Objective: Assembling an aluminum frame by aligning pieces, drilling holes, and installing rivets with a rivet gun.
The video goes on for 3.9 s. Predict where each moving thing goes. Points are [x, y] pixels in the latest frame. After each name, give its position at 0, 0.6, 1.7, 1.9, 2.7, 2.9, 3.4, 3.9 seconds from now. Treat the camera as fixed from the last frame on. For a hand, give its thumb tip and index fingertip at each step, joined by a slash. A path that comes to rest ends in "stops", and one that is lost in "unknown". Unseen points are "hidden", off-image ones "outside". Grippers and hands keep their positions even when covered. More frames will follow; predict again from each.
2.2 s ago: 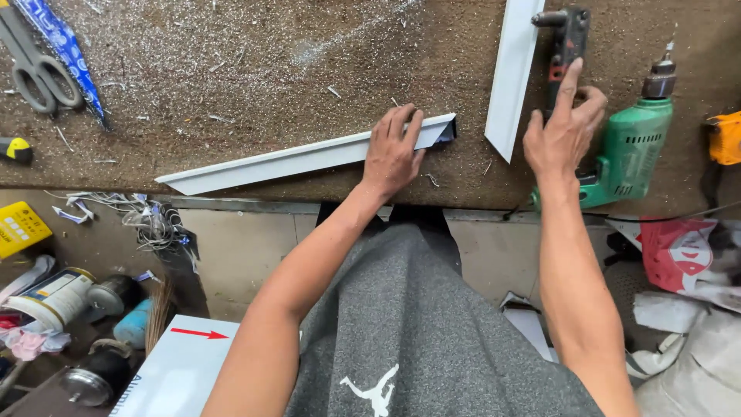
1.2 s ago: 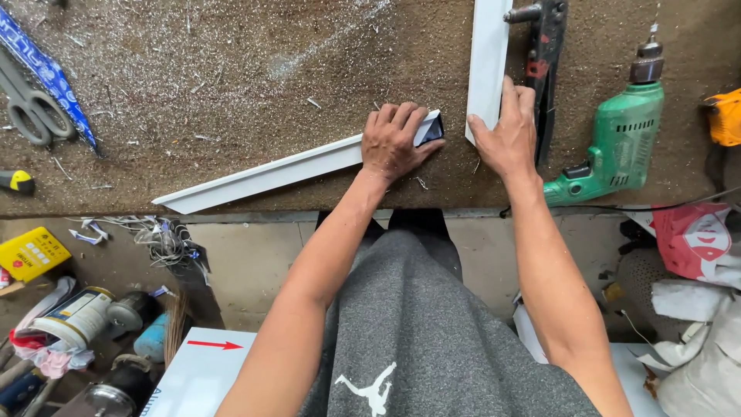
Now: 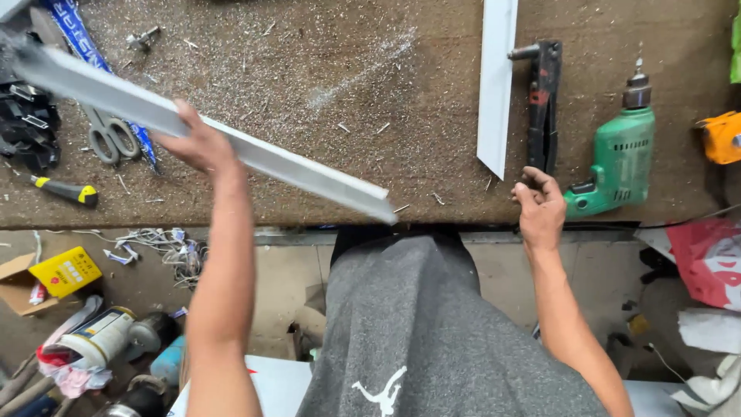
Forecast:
white mitered aluminum profile: [208, 137] [312, 179] [305, 189] [311, 188] [278, 186] [281, 181] [292, 182] [292, 181]
left hand: [191, 98]/[173, 119] [320, 183]/[287, 159] [166, 162]/[150, 151] [132, 121]/[121, 112] [153, 137]/[159, 132] [92, 32]/[78, 13] outside outside
right hand: [519, 185]/[528, 169] [504, 189]/[511, 171] [318, 205]/[306, 171] [328, 205]/[316, 169] [324, 202]/[317, 176] [294, 195]/[291, 158] [367, 181]/[383, 163] [376, 166]/[392, 149]

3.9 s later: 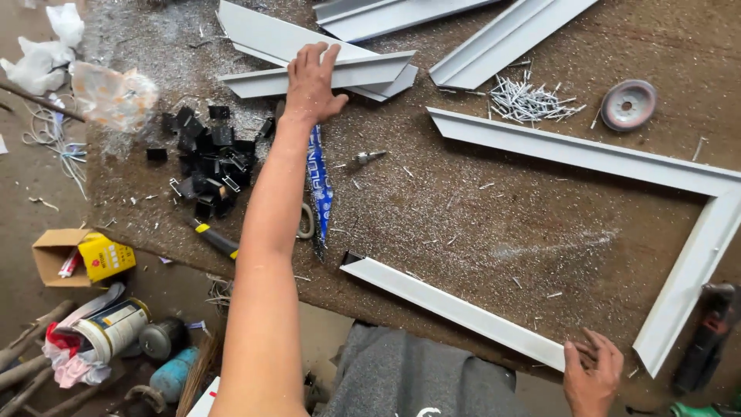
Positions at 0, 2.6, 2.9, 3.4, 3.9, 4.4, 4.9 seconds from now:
white mitered aluminum profile: [457, 310] [447, 302] [467, 306] [465, 302] [467, 295] [488, 309] [490, 313]
black corner connector: hidden [377, 231] [589, 381] [641, 381] [628, 359] [610, 360] [615, 371]
left hand: [342, 96]/[336, 47] [391, 207]/[374, 185] [543, 383]/[552, 322] [544, 341]/[564, 331] [551, 352]/[571, 327] [569, 366]/[583, 336] [569, 371]/[581, 342]
right hand: [569, 343]/[585, 329] [518, 380]/[530, 359] [584, 385]/[588, 367] [647, 375]/[638, 357] [617, 361]/[626, 341] [610, 363]/[617, 348] [615, 371]/[616, 357]

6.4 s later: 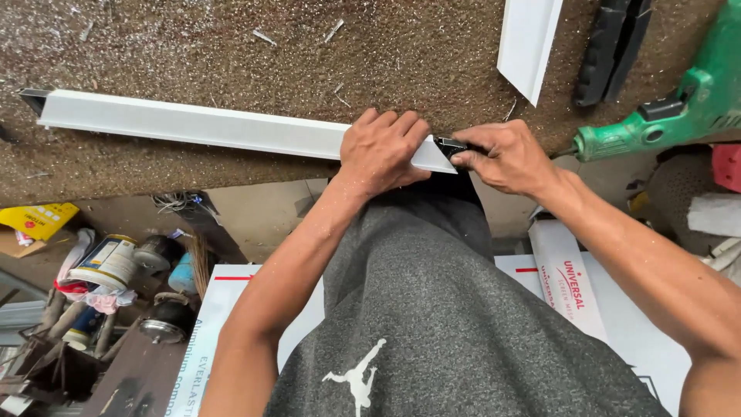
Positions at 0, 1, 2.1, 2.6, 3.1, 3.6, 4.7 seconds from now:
white mitered aluminum profile: [245, 132] [269, 133] [282, 133] [278, 131] [268, 135] [235, 131] [251, 120]
black and red rivet gun: [614, 41] [522, 168] [486, 177] [458, 178] [491, 175] [460, 181] [500, 186]
black corner connector: [454, 147] [462, 127] [449, 124] [442, 127] [437, 126] [419, 126] [420, 107]
left hand: [432, 173]/[417, 135] [462, 137]/[459, 122] [442, 134]/[448, 122] [436, 134]/[443, 122] [429, 135]/[435, 123] [407, 134]/[410, 117] [418, 117]/[419, 95]
right hand: [456, 155]/[451, 139] [506, 199]/[550, 156] [479, 202]/[511, 160] [452, 208]/[476, 165] [480, 206]/[516, 163] [461, 220]/[460, 200] [486, 223]/[524, 183]

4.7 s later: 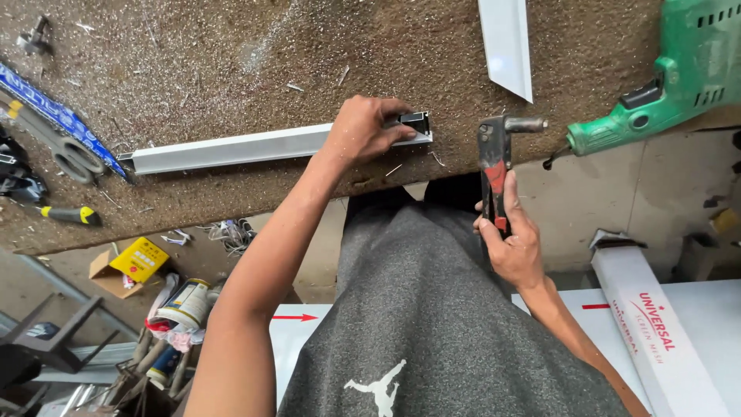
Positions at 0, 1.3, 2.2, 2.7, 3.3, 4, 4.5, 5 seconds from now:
white mitered aluminum profile: [281, 145] [308, 141] [308, 148] [303, 127] [303, 139] stops
L-shaped white aluminum frame section: [505, 37] [505, 37] [505, 37] [505, 37] outside [465, 8] [463, 13] [463, 17]
black and red rivet gun: [494, 183] [495, 187] [517, 179] outside outside stops
black corner connector: [415, 123] [423, 138] [401, 137] [451, 101] [467, 108] hidden hidden hidden
left hand: [413, 131]/[413, 114] [421, 142]/[419, 133] [395, 151]/[392, 123] [422, 135]/[422, 83] [431, 137]/[426, 97] [438, 135]/[426, 97] [436, 134]/[434, 95] [439, 134]/[438, 93]
right hand: [486, 218]/[512, 175] [488, 215]/[517, 172] [506, 216]/[538, 171] [528, 32]/outside [483, 35]/[487, 16] [474, 70]/[494, 58] [475, 87]/[485, 84] [476, 86]/[484, 86]

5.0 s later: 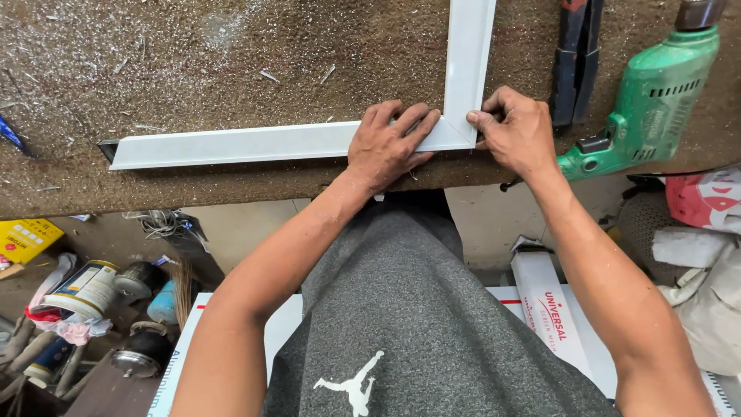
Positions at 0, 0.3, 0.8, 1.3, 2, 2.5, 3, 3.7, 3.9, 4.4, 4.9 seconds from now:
white mitered aluminum profile: [289, 142] [291, 142] [295, 138] [210, 164] outside outside outside outside outside outside outside
L-shaped white aluminum frame section: [469, 44] [469, 33] outside [466, 32] [408, 137] [393, 109] [392, 117] [393, 118] [391, 121] [390, 117] [388, 108]
black and red rivet gun: [577, 35] [577, 35] [577, 35] [577, 35] [577, 35] [577, 35] [577, 35] [577, 35] [577, 35] [524, 67] [495, 59]
left hand: [427, 152]/[435, 115] [429, 155]/[436, 112] [268, 190]/[223, 131] [87, 194]/[72, 165] outside [357, 11]/outside outside outside outside outside outside
right hand: [471, 114]/[479, 114] [471, 116]/[480, 113] [445, 156]/[442, 106] [448, 252]/[426, 202] outside outside [453, 74]/[460, 35] [426, 93]/[447, 49] [547, 36]/outside [512, 65]/[551, 23] [490, 43]/outside

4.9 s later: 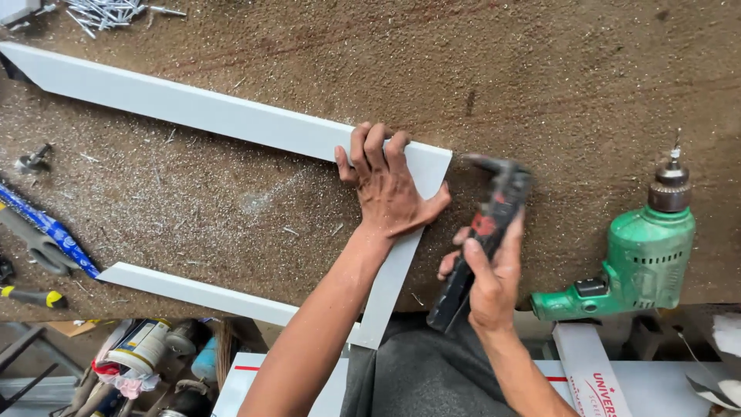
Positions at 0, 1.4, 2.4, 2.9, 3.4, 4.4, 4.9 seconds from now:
white mitered aluminum profile: [226, 116] [225, 117] [260, 122] [310, 126] [311, 128] [293, 145] [321, 149]
L-shaped white aluminum frame section: [397, 257] [396, 255] [404, 253] [407, 237] [409, 256] [410, 265] [414, 266]
black and red rivet gun: [486, 234] [507, 225] [546, 156] stops
green electric drill: [648, 261] [648, 261] [685, 254] [701, 250] outside outside [550, 301]
left hand: [447, 176]/[409, 143] [441, 177]/[400, 135] [459, 191]/[393, 123] outside [456, 245]/[384, 155] [436, 204]/[402, 153] [436, 201]/[401, 152]
right hand: [474, 242]/[518, 198] [484, 228]/[544, 182] [681, 314]/[656, 291] [715, 319]/[670, 264] outside outside [597, 411]/[581, 288]

